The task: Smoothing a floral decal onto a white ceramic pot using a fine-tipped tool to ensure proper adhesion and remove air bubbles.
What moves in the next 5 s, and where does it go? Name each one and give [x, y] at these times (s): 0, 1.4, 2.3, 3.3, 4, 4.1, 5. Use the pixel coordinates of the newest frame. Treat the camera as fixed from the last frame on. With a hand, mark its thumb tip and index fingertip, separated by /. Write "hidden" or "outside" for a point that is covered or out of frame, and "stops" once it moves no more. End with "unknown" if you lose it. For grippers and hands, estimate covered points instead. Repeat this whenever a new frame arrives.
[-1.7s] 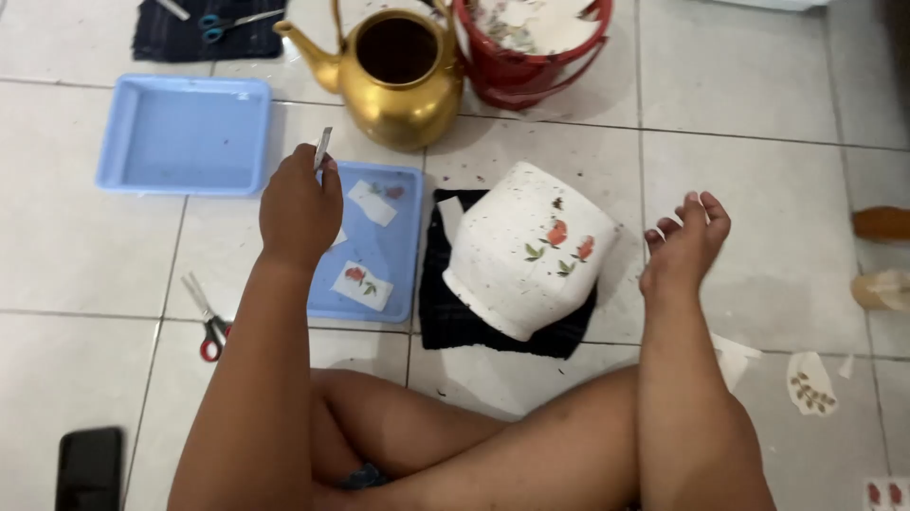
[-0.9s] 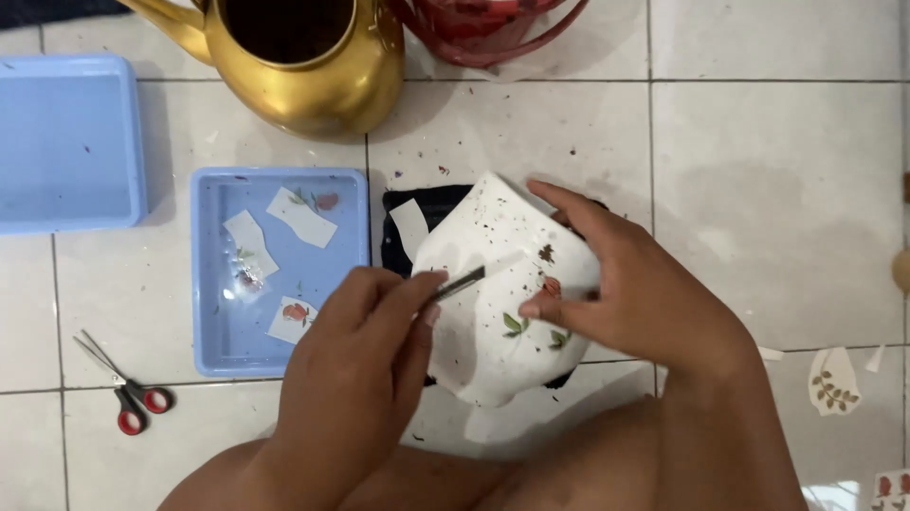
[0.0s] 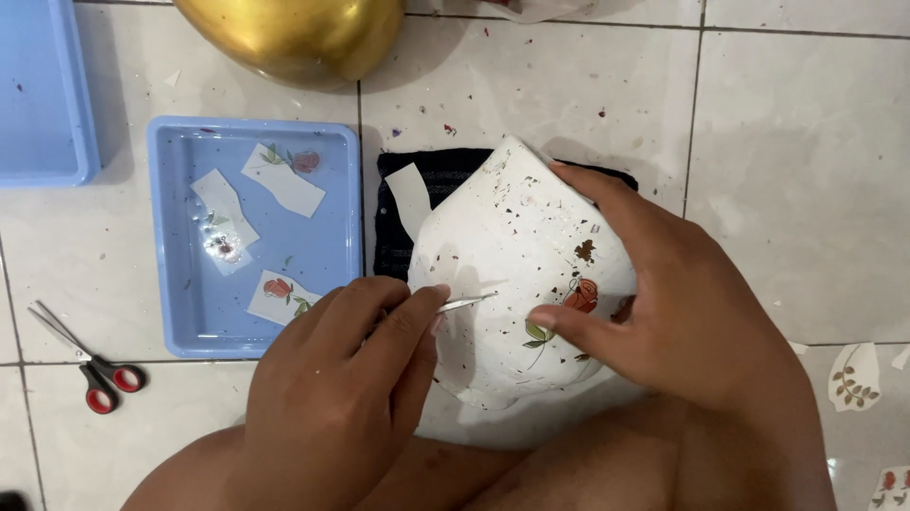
thin metal craft knife: [444, 308] [493, 342] [488, 340] [490, 340] [490, 340] [489, 341] [487, 353]
left hand: [423, 333]/[437, 293] [461, 360]/[480, 326] [500, 407]/[483, 327] [452, 372]/[477, 324] [475, 389]/[474, 325] [449, 382]/[469, 327] [443, 383]/[453, 344]
right hand: [552, 333]/[556, 174] [558, 344]/[563, 157] [554, 351]/[559, 149] stops

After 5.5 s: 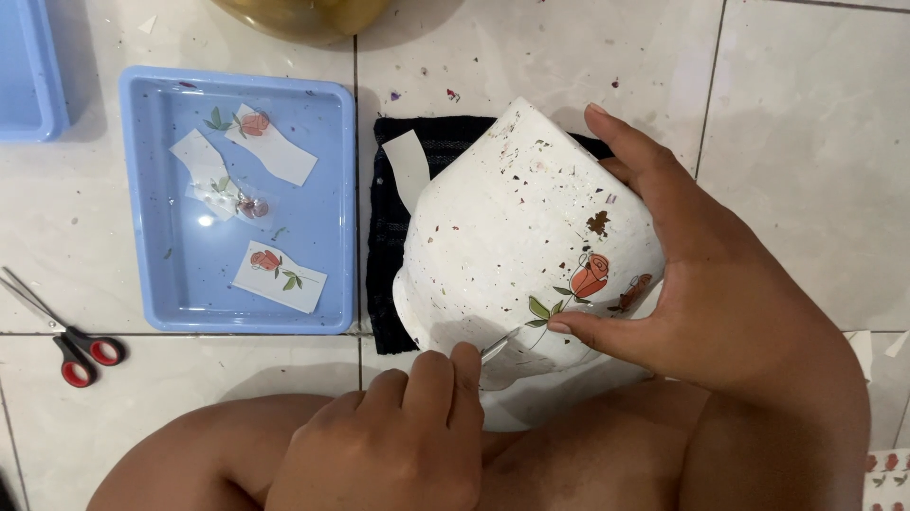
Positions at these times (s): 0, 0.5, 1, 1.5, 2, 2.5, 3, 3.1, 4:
white ceramic pot with rose decals: [528, 257] [524, 254] [543, 280] [524, 269] [520, 266] stops
thin metal craft knife: [489, 351] [468, 321] [471, 336] [528, 356] [528, 350] [525, 350] [527, 347] [526, 346] [519, 352]
left hand: [437, 378]/[446, 342] [487, 424]/[458, 304] [424, 373]/[467, 310] [505, 421]/[520, 339] [520, 426]/[521, 332] [516, 419]/[518, 332] [486, 392]/[515, 328] [484, 394]/[516, 329] [481, 402]/[497, 338]
right hand: [575, 342]/[592, 124] [587, 228]/[572, 152] [606, 278]/[571, 188] [597, 335]/[558, 180] stops

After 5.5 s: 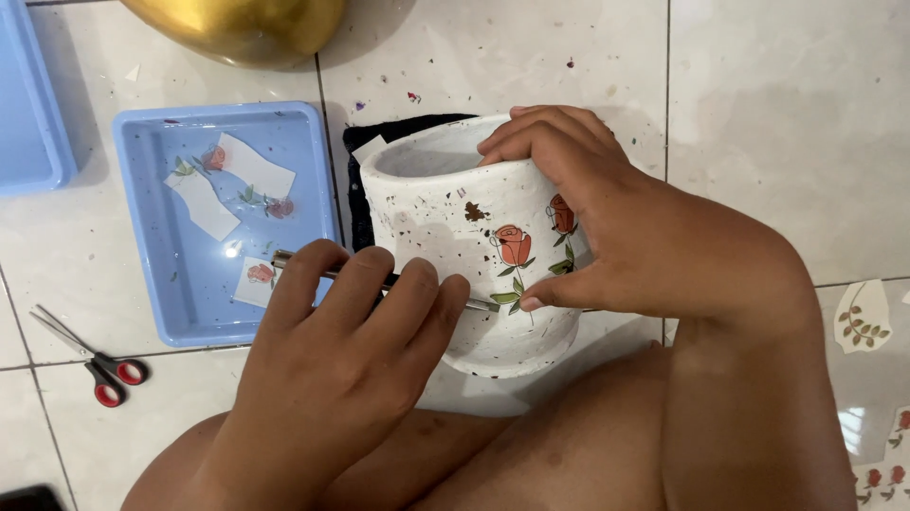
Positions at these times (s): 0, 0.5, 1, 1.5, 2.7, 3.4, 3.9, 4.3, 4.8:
thin metal craft knife: [391, 282] [388, 273] [381, 270] [383, 274] [383, 264] [380, 267] [390, 261] [377, 273] [478, 296]
left hand: [429, 306]/[448, 270] [420, 289]/[443, 268] [414, 294]/[438, 266] [415, 286]/[438, 264] [426, 280]/[444, 275] [424, 267]/[430, 275] [423, 254]/[432, 258] [426, 269]/[428, 275] [469, 396]/[467, 278]
right hand: [550, 301]/[490, 157] [552, 302]/[489, 162] [552, 299]/[487, 163] [522, 291]/[498, 164] [523, 307]/[486, 186] [521, 308]/[490, 185] [513, 310]/[488, 186] [505, 314]/[487, 182] [558, 291]/[477, 177]

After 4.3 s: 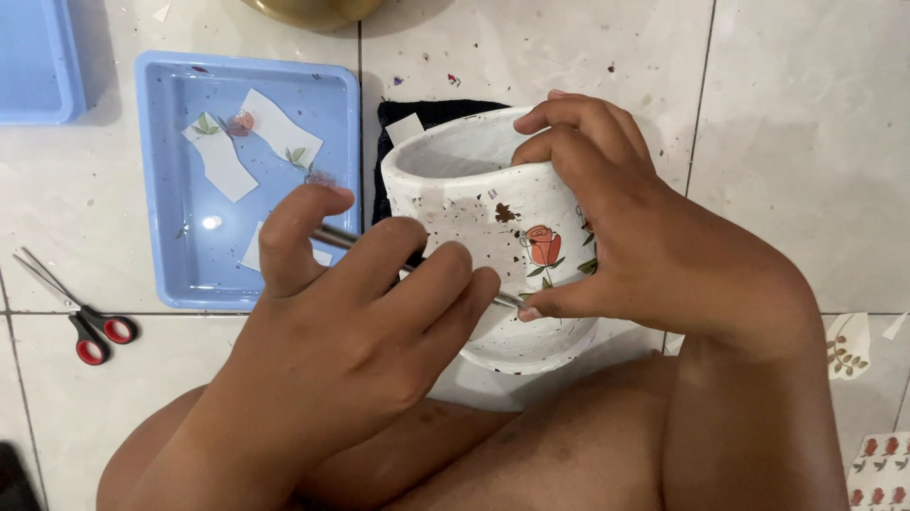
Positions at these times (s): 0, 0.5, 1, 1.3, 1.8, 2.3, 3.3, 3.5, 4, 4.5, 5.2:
thin metal craft knife: [414, 264] [515, 295] [522, 299] [522, 300] [521, 300] [521, 301] [501, 301] [500, 301] [483, 305] [501, 323] [511, 324]
left hand: [467, 264]/[468, 270] [496, 397]/[508, 276] [497, 384]/[506, 283] [492, 381]/[506, 285] [482, 367]/[505, 283] [467, 336]/[478, 323] [443, 345]/[447, 339] [445, 352]/[446, 342] [469, 388]/[457, 299] [473, 386]/[455, 370] [468, 381]/[464, 371]
right hand: [529, 314]/[525, 177] [589, 295]/[520, 172] [574, 296]/[526, 173] [578, 295]/[524, 173] [573, 294]/[522, 174] [574, 296]/[523, 167] [580, 293]/[525, 165] [581, 292]/[526, 163] [579, 290]/[528, 164] [575, 286]/[521, 161] [574, 284]/[522, 163]

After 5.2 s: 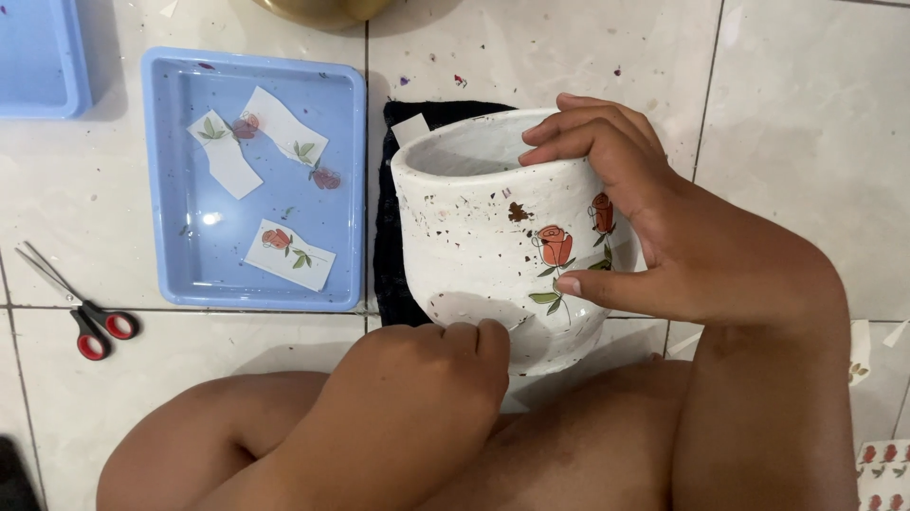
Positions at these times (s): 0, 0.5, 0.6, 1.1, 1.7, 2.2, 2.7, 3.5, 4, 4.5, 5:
white ceramic pot with rose decals: [515, 237] [514, 236] [515, 236] [513, 235] [511, 234] [508, 234] [508, 234] [523, 248] [555, 251] [520, 235] [509, 214]
thin metal craft knife: [516, 325] [511, 326] [513, 323] [510, 313] [507, 300] [504, 301] [490, 285] [326, 261] [479, 289] [488, 275] [488, 270]
left hand: [474, 381]/[470, 372] [471, 381]/[469, 375] [469, 380]/[466, 371] [482, 379]/[460, 356] [473, 349]/[462, 346] [482, 353]/[458, 349] [465, 313]/[447, 331] [348, 272]/[329, 245] [477, 303]/[485, 263] [464, 321]/[480, 262] [461, 313]/[476, 255]
right hand: [579, 285]/[529, 167] [571, 296]/[531, 162] [565, 291]/[532, 164] [557, 294]/[538, 170] [574, 282]/[526, 166] [576, 288]/[522, 167] [554, 292]/[522, 161] [589, 211]/[605, 162] [600, 221]/[622, 195] [551, 241]/[581, 164] [555, 266]/[571, 151]

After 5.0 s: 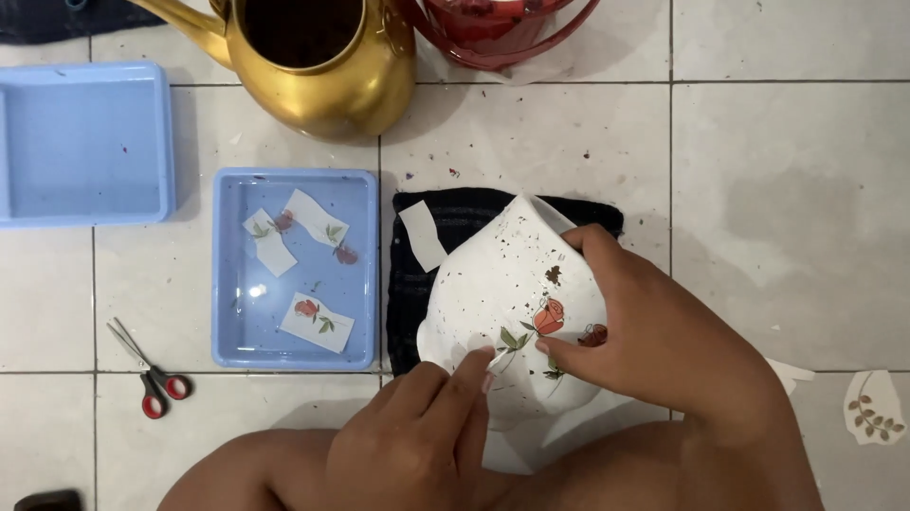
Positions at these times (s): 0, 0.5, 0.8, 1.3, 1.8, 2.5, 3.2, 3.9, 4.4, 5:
right hand: [553, 353]/[564, 255] [559, 365]/[555, 257] [559, 352]/[553, 253] [552, 353]/[551, 254] [550, 350]/[555, 255] [553, 339]/[556, 254] [550, 355]/[558, 254] [551, 361]/[557, 254] [551, 357]/[559, 254] [552, 360]/[539, 243]

